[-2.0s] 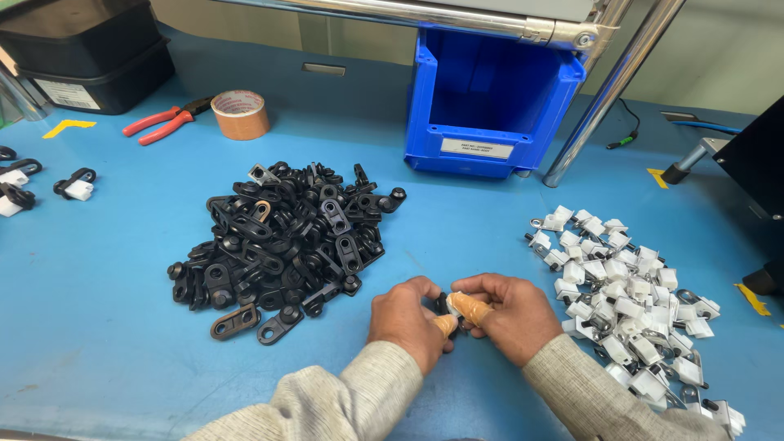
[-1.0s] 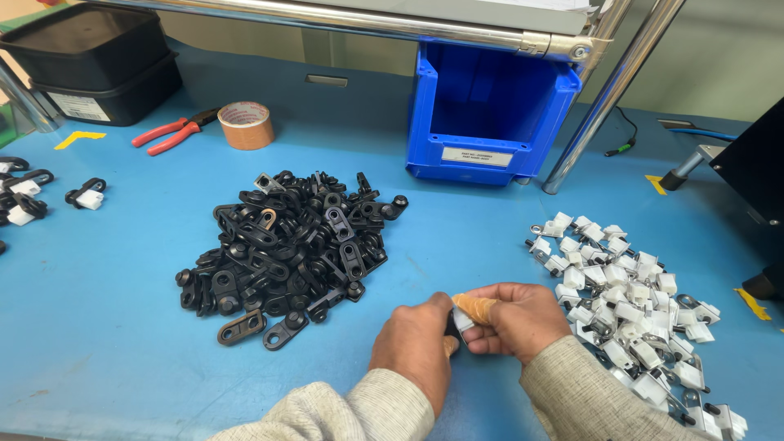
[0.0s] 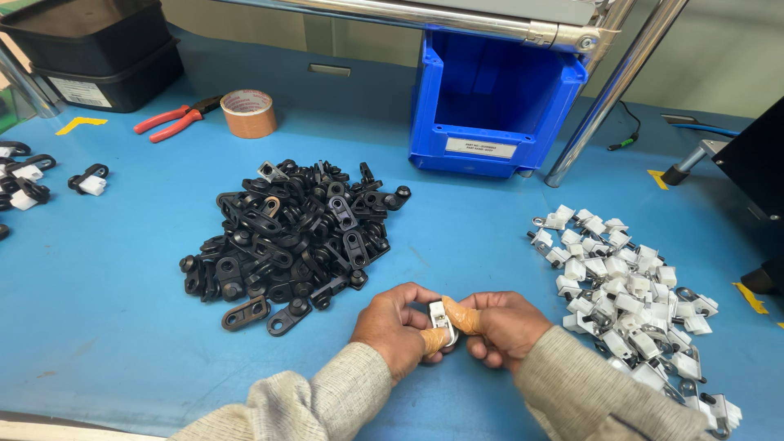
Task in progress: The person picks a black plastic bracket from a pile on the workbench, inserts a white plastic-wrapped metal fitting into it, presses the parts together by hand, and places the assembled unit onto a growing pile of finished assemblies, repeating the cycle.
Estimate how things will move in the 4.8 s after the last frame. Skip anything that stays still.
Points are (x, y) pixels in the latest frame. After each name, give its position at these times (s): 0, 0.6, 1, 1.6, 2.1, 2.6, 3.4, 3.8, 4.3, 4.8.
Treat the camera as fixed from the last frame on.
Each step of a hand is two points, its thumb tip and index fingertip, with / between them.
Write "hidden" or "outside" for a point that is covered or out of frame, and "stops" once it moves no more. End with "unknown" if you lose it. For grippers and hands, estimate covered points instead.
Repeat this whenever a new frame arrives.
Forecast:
black bracket with white fitting: (441, 323) (442, 315) (442, 306) (431, 304) (443, 320) (453, 296) (447, 304) (446, 305) (451, 308) (453, 309)
left hand: (447, 337)/(442, 307) (448, 333)/(443, 301) (449, 325)/(447, 290) (440, 317)/(427, 292) (450, 321)/(436, 308) (446, 295)/(449, 309) (452, 311)/(441, 316) (453, 315)/(439, 319) (456, 317)/(440, 322) (461, 326)/(444, 325)
right hand: (455, 311)/(456, 321) (463, 331)/(456, 324) (472, 335)/(455, 323) (462, 323)/(450, 319) (459, 304)/(459, 315) (464, 299)/(458, 307) (466, 298)/(458, 302) (467, 287)/(458, 305) (488, 292)/(468, 298) (465, 276)/(460, 296)

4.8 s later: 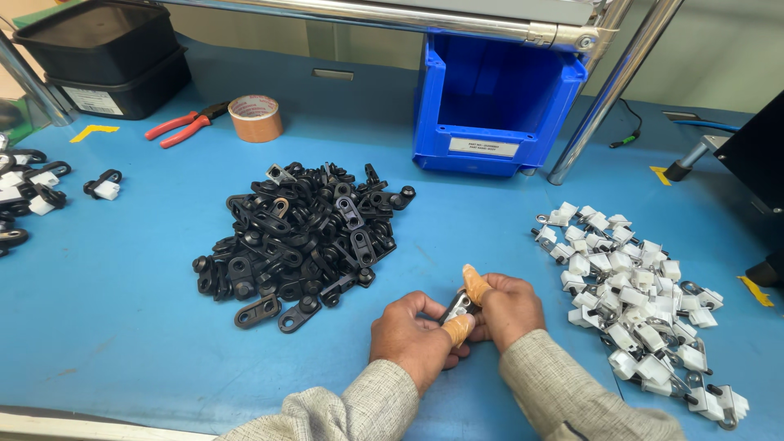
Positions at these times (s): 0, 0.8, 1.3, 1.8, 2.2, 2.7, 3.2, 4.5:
black bracket with white fitting: (459, 307) (461, 309) (464, 308) (460, 304) (455, 289) (431, 316) (162, 252) (50, 213)
white plastic-wrapped metal fitting: hidden hidden hidden hidden hidden hidden (580, 306) (505, 326)
left hand: (467, 323)/(450, 323) (465, 319)/(449, 323) (466, 321)/(451, 322) (460, 308)/(448, 315) (456, 316)/(447, 282) (434, 334)/(429, 313) (154, 264)/(144, 257) (282, 314)/(267, 298)
right hand: (470, 274)/(465, 294) (485, 269)/(466, 294) (495, 310)/(474, 300) (483, 336)/(491, 289) (474, 308)/(473, 293) (453, 333)/(450, 316) (590, 320)/(576, 302) (493, 337)/(508, 309)

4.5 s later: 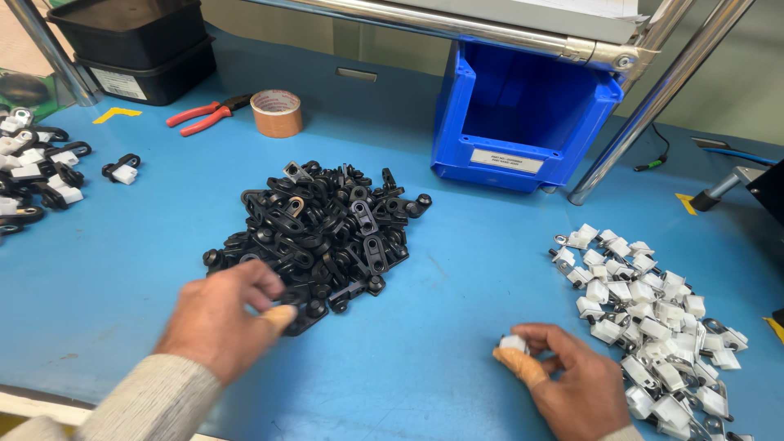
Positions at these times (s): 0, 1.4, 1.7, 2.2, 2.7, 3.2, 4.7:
white plastic-wrapped metal fitting: (512, 345) (471, 321) (465, 324) (459, 323) (454, 326) (449, 324) (448, 308)
left hand: (287, 313)/(272, 295) (446, 336)/(429, 346) (446, 335)/(433, 344) (440, 335)/(429, 352) (435, 325)/(433, 335) (424, 320)/(416, 329) (451, 327)/(431, 342)
right hand: (499, 356)/(516, 328) (473, 339)/(482, 302) (474, 343)/(474, 308) (467, 340)/(466, 311) (466, 344)/(459, 316) (453, 334)/(444, 307) (457, 315)/(447, 302)

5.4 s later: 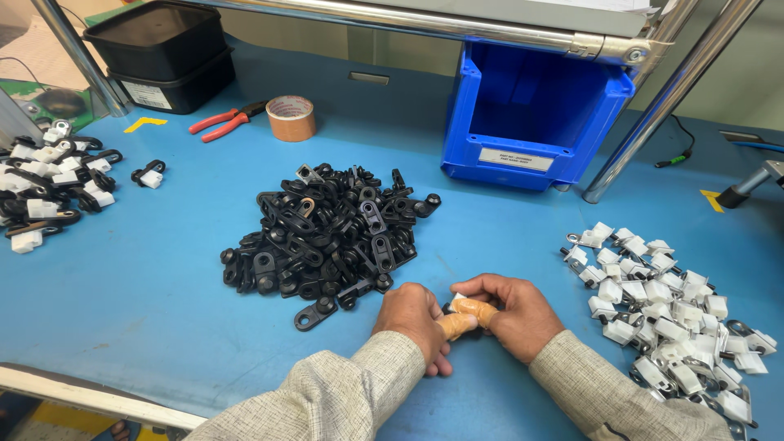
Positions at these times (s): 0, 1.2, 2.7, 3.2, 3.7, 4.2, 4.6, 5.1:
white plastic-wrapped metal fitting: (458, 303) (460, 311) (463, 309) (466, 310) (453, 305) (452, 319) (456, 309) (453, 309)
left hand: (470, 323)/(440, 333) (457, 331)/(451, 310) (455, 329)/(435, 307) (464, 338)/(455, 298) (458, 327)/(454, 292) (461, 338)/(453, 309) (461, 333)/(459, 299) (462, 328)/(455, 301)
right hand: (463, 308)/(454, 294) (468, 314)/(462, 298) (463, 315)/(463, 295) (478, 314)/(472, 298) (476, 309)/(469, 313) (485, 333)/(467, 314) (478, 340)/(473, 330) (486, 328)/(473, 335)

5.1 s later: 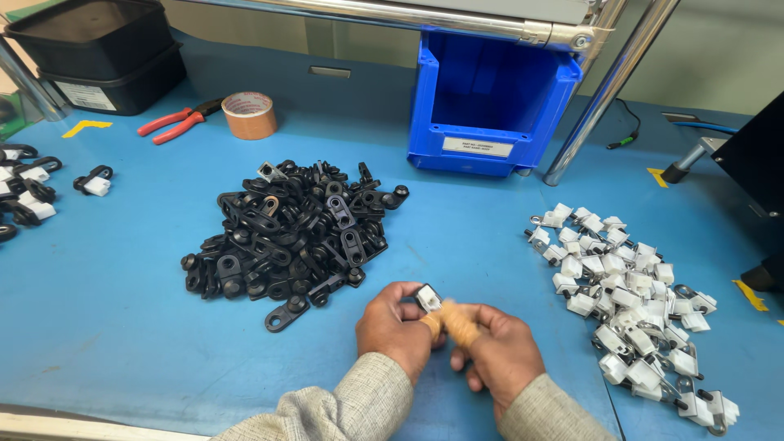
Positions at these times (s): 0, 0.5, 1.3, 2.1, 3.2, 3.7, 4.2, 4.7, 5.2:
brownish-black plastic bracket: (428, 300) (432, 302) (451, 289) (454, 279) (448, 302) (450, 306) (444, 309) (440, 303) (436, 299)
white plastic-wrapped metal fitting: (428, 298) (432, 302) (445, 290) (455, 279) (449, 303) (451, 306) (447, 309) (442, 304) (440, 299)
left hand: (438, 316)/(429, 290) (447, 318)/(431, 296) (446, 287)/(445, 293) (448, 297)/(450, 288) (449, 310)/(446, 306) (454, 314)/(446, 314) (457, 318)/(446, 313) (449, 308)/(439, 308) (446, 306)/(440, 305)
right hand: (461, 313)/(449, 322) (462, 317)/(451, 314) (490, 267)/(467, 288) (477, 283)/(465, 284) (471, 288)/(460, 292) (467, 280)/(460, 293) (462, 293)/(455, 295) (458, 292)/(455, 299) (452, 290)/(452, 295)

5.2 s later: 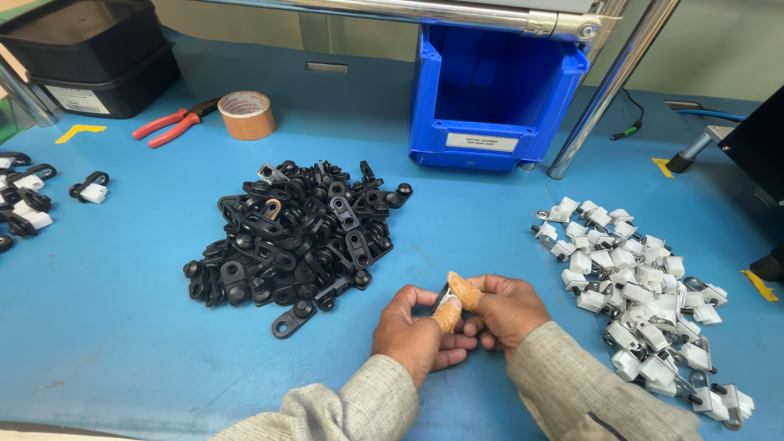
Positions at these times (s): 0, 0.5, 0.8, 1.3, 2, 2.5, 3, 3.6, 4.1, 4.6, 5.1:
brownish-black plastic bracket: (443, 299) (448, 291) (450, 289) (457, 296) (146, 197) (65, 217) stops
white plastic-wrapped metal fitting: (447, 299) (450, 291) (453, 286) (458, 296) (140, 193) (52, 212) stops
black plastic bracket: (293, 320) (293, 320) (293, 320) (293, 320) (293, 320) (293, 320) (271, 317) (375, 327) (390, 315) (430, 321) (431, 320)
white plastic-wrapped metal fitting: hidden hidden hidden hidden hidden (510, 257) (481, 272) (455, 307) (450, 297) (467, 294) (442, 310)
left hand: (453, 304)/(446, 303) (456, 293)/(449, 300) (455, 294)/(444, 300) (476, 314)/(455, 299) (149, 209)/(121, 194) (223, 286)/(213, 268) (283, 334)/(257, 323) (365, 347)/(362, 325) (386, 322)/(385, 302) (426, 312)/(417, 306) (422, 328)/(412, 344)
right hand: (458, 287)/(457, 292) (466, 281)/(463, 294) (464, 310)/(458, 289) (478, 306)/(471, 277) (518, 252)/(530, 227) (499, 270)/(507, 246) (466, 291)/(468, 261) (456, 328)/(449, 296) (445, 311)/(447, 286) (465, 307)/(469, 289) (454, 326)/(448, 294)

